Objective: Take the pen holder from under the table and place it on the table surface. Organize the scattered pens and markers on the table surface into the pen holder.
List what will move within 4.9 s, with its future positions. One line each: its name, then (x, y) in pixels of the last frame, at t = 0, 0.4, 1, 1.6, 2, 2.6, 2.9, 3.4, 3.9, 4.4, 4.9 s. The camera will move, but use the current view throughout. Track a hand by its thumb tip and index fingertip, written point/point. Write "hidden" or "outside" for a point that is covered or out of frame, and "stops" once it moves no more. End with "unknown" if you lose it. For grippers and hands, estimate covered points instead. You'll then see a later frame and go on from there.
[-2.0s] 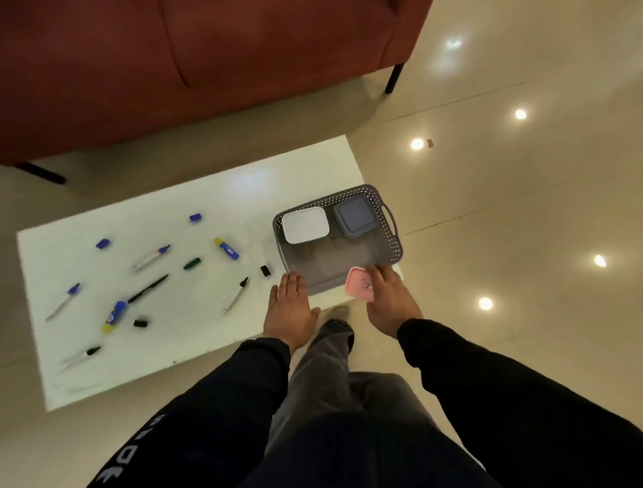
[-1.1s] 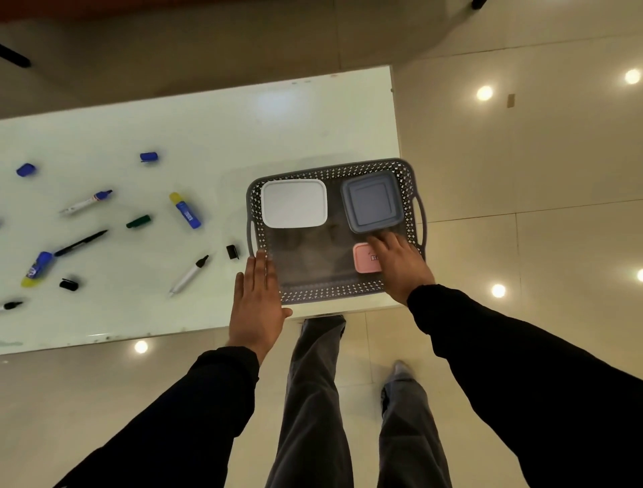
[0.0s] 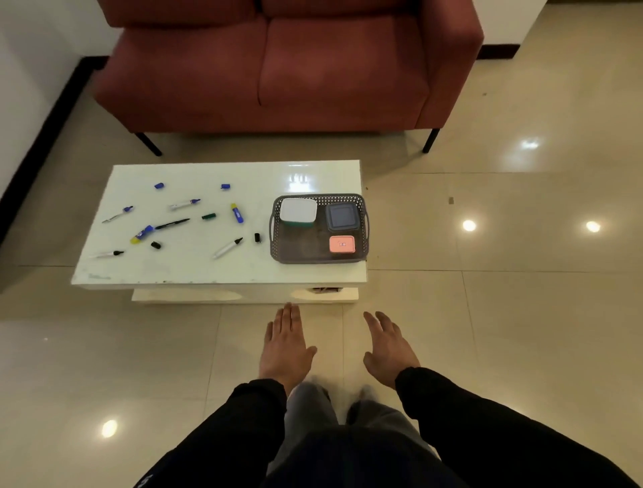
mauve compartment pen holder: (325, 290) (325, 290) (325, 290) (325, 290) (325, 297) (305, 311) (275, 274) (189, 222) (169, 222) (176, 231) (178, 232)
left hand: (315, 343)/(291, 302) (312, 352)/(292, 316) (323, 316)/(313, 295) (323, 305)/(315, 285) (323, 319)/(315, 297) (301, 349)/(292, 313) (272, 319)/(261, 281) (188, 268)/(175, 242) (163, 257)/(156, 234) (166, 266)/(160, 241) (206, 259)/(208, 252)
right hand: (371, 354)/(368, 311) (353, 356)/(355, 320) (339, 317)/(345, 294) (337, 303)/(340, 283) (336, 315)/(338, 297) (322, 358)/(326, 323) (296, 325)/(300, 288) (211, 267)/(212, 231) (176, 256)/(186, 229) (189, 261)/(192, 236) (235, 249)/(234, 236)

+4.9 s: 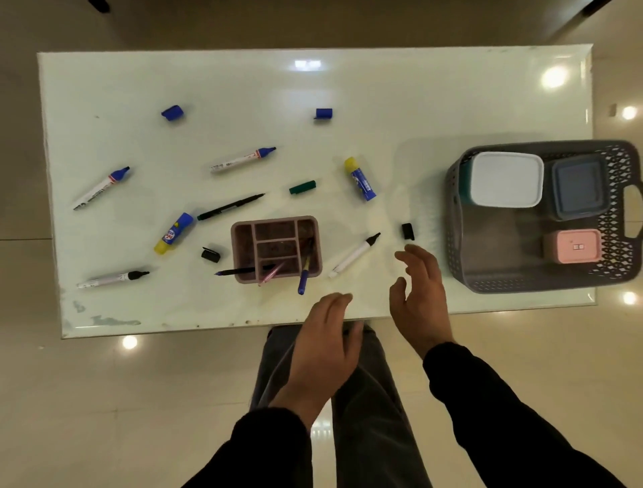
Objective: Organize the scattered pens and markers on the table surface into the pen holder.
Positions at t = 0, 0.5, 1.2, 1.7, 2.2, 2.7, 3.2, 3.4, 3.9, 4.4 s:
white marker with black tip: (355, 256) (358, 247) (399, 242) (370, 259) (308, 236) (278, 227) (284, 227) stops
black marker cap: (408, 231) (401, 234) (438, 218) (389, 241) (328, 217) (286, 222) (292, 221) stops
blue and yellow glue stick: (360, 178) (360, 178) (360, 178) (360, 178) (360, 178) (360, 178) (360, 178) (359, 177) (325, 190) (281, 253)
left hand: (361, 315)/(350, 290) (356, 260)/(356, 243) (404, 253)/(388, 238) (365, 286)/(357, 260) (291, 256)/(277, 222) (191, 223)/(184, 206) (211, 219)/(212, 206) (197, 254)/(193, 240) (244, 296)/(187, 274) (249, 297)/(190, 271)
right hand: (403, 279)/(397, 252) (401, 237)/(401, 222) (437, 226)/(441, 202) (393, 249)/(393, 219) (324, 222)/(335, 189) (285, 227)/(283, 212) (343, 185)/(349, 165) (349, 181)/(351, 153) (316, 191)/(317, 167) (266, 262)/(265, 248)

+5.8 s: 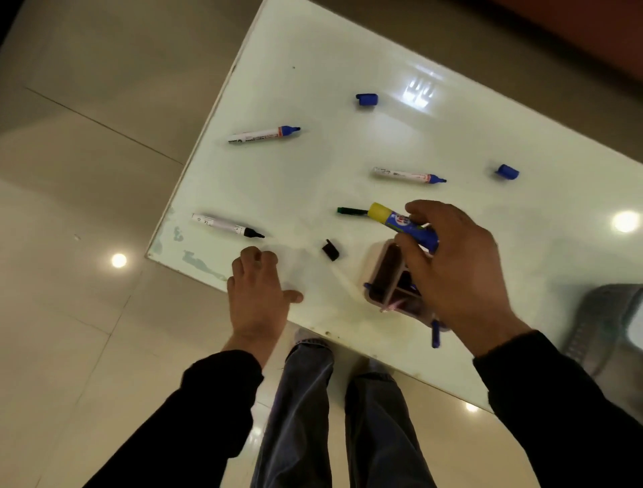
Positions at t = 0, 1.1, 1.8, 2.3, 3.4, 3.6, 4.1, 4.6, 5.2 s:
blue and yellow glue stick: (404, 225) (481, 313) (406, 282) (420, 286) stops
white marker with black tip: (228, 225) (228, 225) (228, 225) (228, 225) (256, 254) (258, 261) (319, 288) (419, 293) hidden
black marker cap: (331, 250) (331, 250) (331, 250) (331, 250) (310, 260) (303, 258) (361, 290) (472, 291) (406, 232)
left hand: (300, 298)/(272, 265) (366, 341)/(321, 275) (345, 336)/(318, 278) (303, 310)/(292, 278) (240, 263)/(240, 248) (244, 268)/(246, 253) (304, 293)/(309, 275) (417, 306)/(402, 275) (312, 262)/(309, 237)
right hand: (412, 238)/(416, 211) (493, 301)/(504, 279) (413, 288)/(408, 277) (403, 274)/(405, 253) (303, 261)/(309, 245) (303, 259)/(304, 245) (359, 294)/(363, 278) (479, 297)/(500, 280) (399, 239)/(404, 221)

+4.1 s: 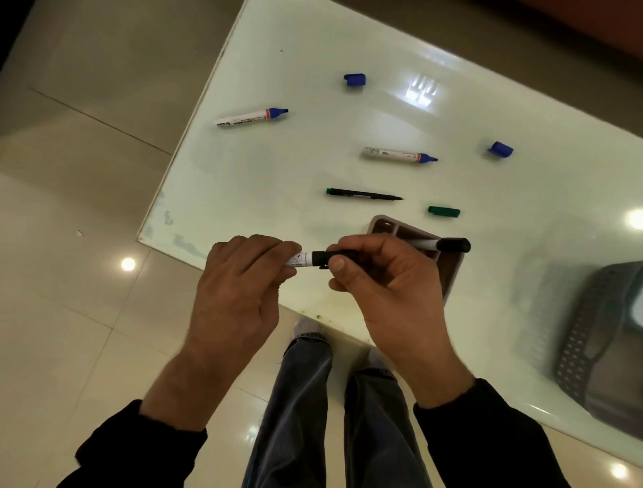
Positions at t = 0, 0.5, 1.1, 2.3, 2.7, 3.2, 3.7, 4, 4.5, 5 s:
white marker with black tip: (299, 260) (400, 261) hidden (381, 232) stops
black marker cap: (340, 259) (452, 254) (391, 206) (390, 212) stops
white marker with blue tip: (252, 118) (252, 118) (252, 118) (266, 148) (282, 149) (363, 186) (435, 216) (501, 266) (467, 258) (444, 275)
blue marker cap: (355, 79) (355, 79) (355, 79) hidden (349, 120) (409, 181) (482, 206) (559, 275) (488, 262) (442, 304)
left hand: (281, 261)/(288, 245) (396, 273)/(383, 243) (297, 240)/(294, 214) (257, 158)/(258, 147) (264, 154)/(266, 143) (346, 193)/(345, 176) (423, 226)/(417, 206) (347, 220)/(340, 197) (333, 214)/(326, 199) (343, 188)/(346, 173)
right hand: (336, 260)/(340, 244) (456, 257)/(477, 238) (383, 211)/(387, 193) (362, 107)/(346, 94) (349, 125)/(334, 107) (405, 186)/(394, 161) (489, 207)/(495, 186) (566, 283)/(570, 262) (485, 265)/(486, 255) (507, 210)/(512, 195)

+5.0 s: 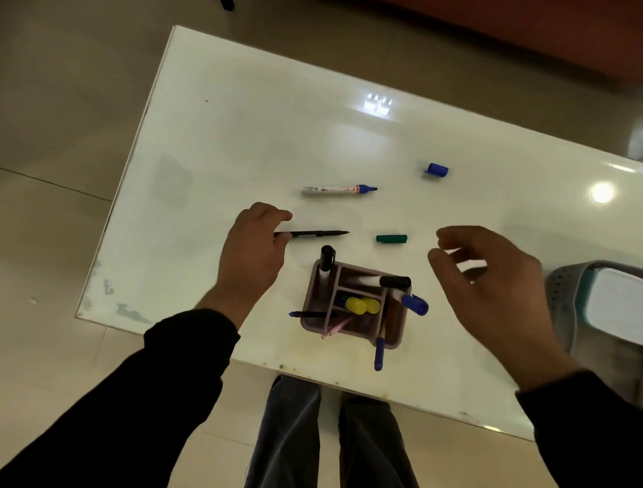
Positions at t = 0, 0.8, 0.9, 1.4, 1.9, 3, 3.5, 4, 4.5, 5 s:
thin black pen: (311, 233) (331, 222) (340, 225) (371, 250) (394, 260) (389, 274) (356, 279) stops
green pen cap: (392, 238) (427, 224) (433, 223) (444, 258) (449, 274) (427, 266) (374, 268) (379, 271) stops
white marker with blue tip: (340, 189) (340, 189) (340, 189) (340, 189) (340, 189) (340, 189) (340, 189) (343, 190) (337, 184) (377, 192)
blue marker cap: (437, 170) (437, 170) (437, 170) (437, 170) (437, 170) (437, 170) (437, 170) (434, 170) (444, 202) (454, 198)
left hand: (283, 233)/(284, 217) (297, 222)/(294, 213) (303, 226)/(300, 217) (342, 258)/(341, 245) (373, 272)/(383, 263) (275, 267)/(275, 248) (283, 234)/(283, 217) (317, 199)/(320, 175) (311, 182)/(312, 171) (341, 188)/(339, 172)
right hand: (434, 247)/(437, 231) (419, 229)/(411, 212) (420, 228)/(417, 217) (434, 256)/(426, 252) (443, 271)/(427, 271) (412, 276)/(432, 254) (362, 274)/(372, 252) (431, 180)/(429, 159) (452, 195)/(439, 188) (443, 186)/(430, 192)

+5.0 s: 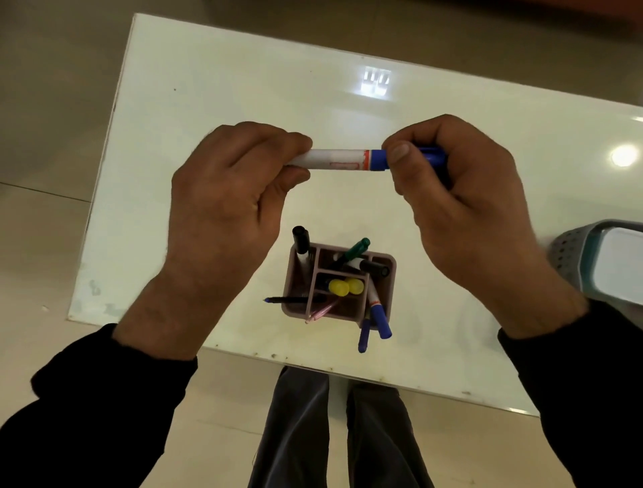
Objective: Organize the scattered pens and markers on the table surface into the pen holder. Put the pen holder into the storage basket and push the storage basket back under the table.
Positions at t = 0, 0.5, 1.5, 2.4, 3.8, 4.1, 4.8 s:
mauve compartment pen holder: (339, 286) (339, 286) (339, 286) (339, 286) outside outside (630, 360)
gray perforated storage basket: (603, 277) (603, 277) (603, 277) (603, 277) (603, 277) (603, 277) (612, 308)
white marker with blue tip: (337, 159) (361, 211) (353, 309) outside stops
blue marker cap: (420, 157) (441, 195) (367, 312) outside stops
left hand: (292, 157)/(290, 140) (321, 230)/(319, 210) (239, 254)/(231, 225) (298, 327)/(295, 265) outside (620, 407)/(608, 332) (589, 416)/(572, 324)
right hand: (402, 142)/(388, 151) (420, 177)/(412, 204) (341, 316)/(347, 296) (368, 331)/(395, 262) outside outside outside

